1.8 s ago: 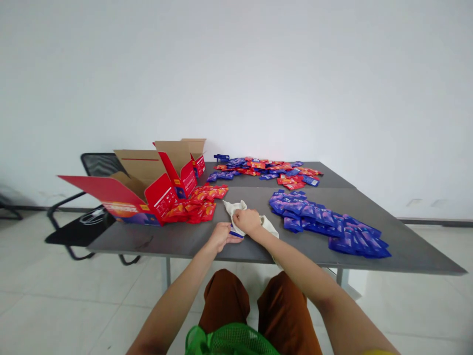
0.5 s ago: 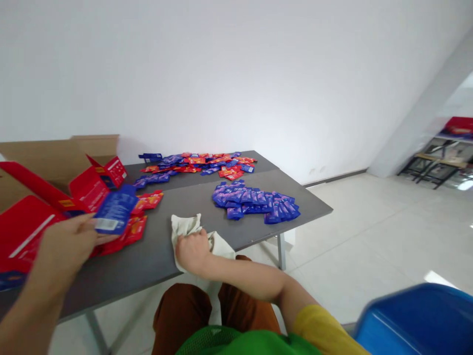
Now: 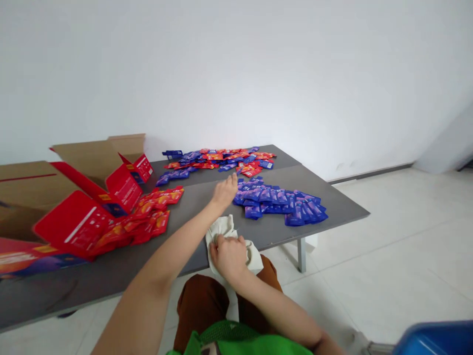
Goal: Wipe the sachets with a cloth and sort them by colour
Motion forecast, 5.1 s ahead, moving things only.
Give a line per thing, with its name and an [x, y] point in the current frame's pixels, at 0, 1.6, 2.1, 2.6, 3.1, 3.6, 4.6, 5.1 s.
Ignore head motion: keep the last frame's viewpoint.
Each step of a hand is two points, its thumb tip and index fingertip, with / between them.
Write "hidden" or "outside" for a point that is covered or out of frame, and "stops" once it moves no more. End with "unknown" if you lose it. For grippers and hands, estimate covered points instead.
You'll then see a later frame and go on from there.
white cloth: [231, 245] hidden hidden [228, 226] [238, 235] [222, 234] [230, 230] [235, 239]
red sachet: hidden hidden hidden [212, 163] [206, 190] [202, 246] [198, 247] [217, 226]
left hand: [234, 185]/[235, 175] [209, 165]/[212, 167] [208, 163]/[210, 161] [209, 167]/[210, 168] [200, 191]/[200, 186] [195, 259]/[193, 261] [198, 254]/[196, 254] [197, 256]/[199, 259]

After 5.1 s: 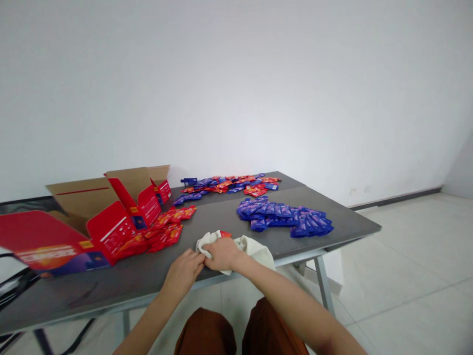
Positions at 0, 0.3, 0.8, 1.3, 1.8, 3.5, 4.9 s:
white cloth: [240, 248] [240, 234] [221, 244] [232, 238] [226, 234] [233, 232] [230, 236]
red sachet: [224, 235] [213, 250] [190, 248] [194, 243] [189, 243] hidden hidden
left hand: [204, 262]/[205, 267] [206, 263]/[205, 266] [186, 246]/[187, 249] [186, 251]/[180, 256] [184, 255]/[187, 249] unknown
right hand: [204, 259]/[206, 253] [212, 232]/[216, 229] [194, 235]/[200, 238] [207, 239]/[205, 236] [205, 235]/[203, 235] [209, 227]/[212, 226] [205, 237]/[208, 232]

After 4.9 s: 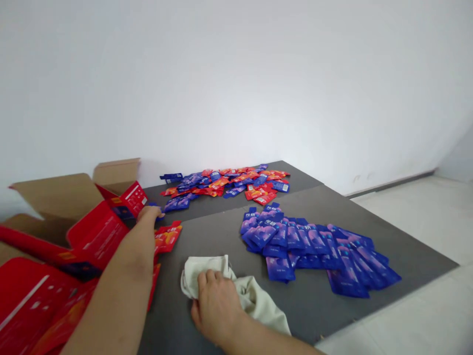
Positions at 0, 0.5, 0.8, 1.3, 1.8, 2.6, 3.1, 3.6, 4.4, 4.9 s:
white cloth: [235, 290] [237, 291] [232, 301] [228, 276] [215, 293] [218, 288] [228, 278] [214, 275] [235, 299] [258, 341]
blue sachet: hidden [168, 242] [172, 344] [173, 342] [168, 350] outside outside [164, 348] [170, 327] [159, 341]
right hand: [194, 301]/[199, 286] [195, 280]/[203, 279] [179, 296]/[186, 281] [187, 278]/[192, 269] [161, 321]/[171, 309] [165, 321]/[175, 308] [176, 244]/[193, 243] [166, 296]/[183, 285] [180, 318]/[194, 313] [208, 339]/[218, 330]

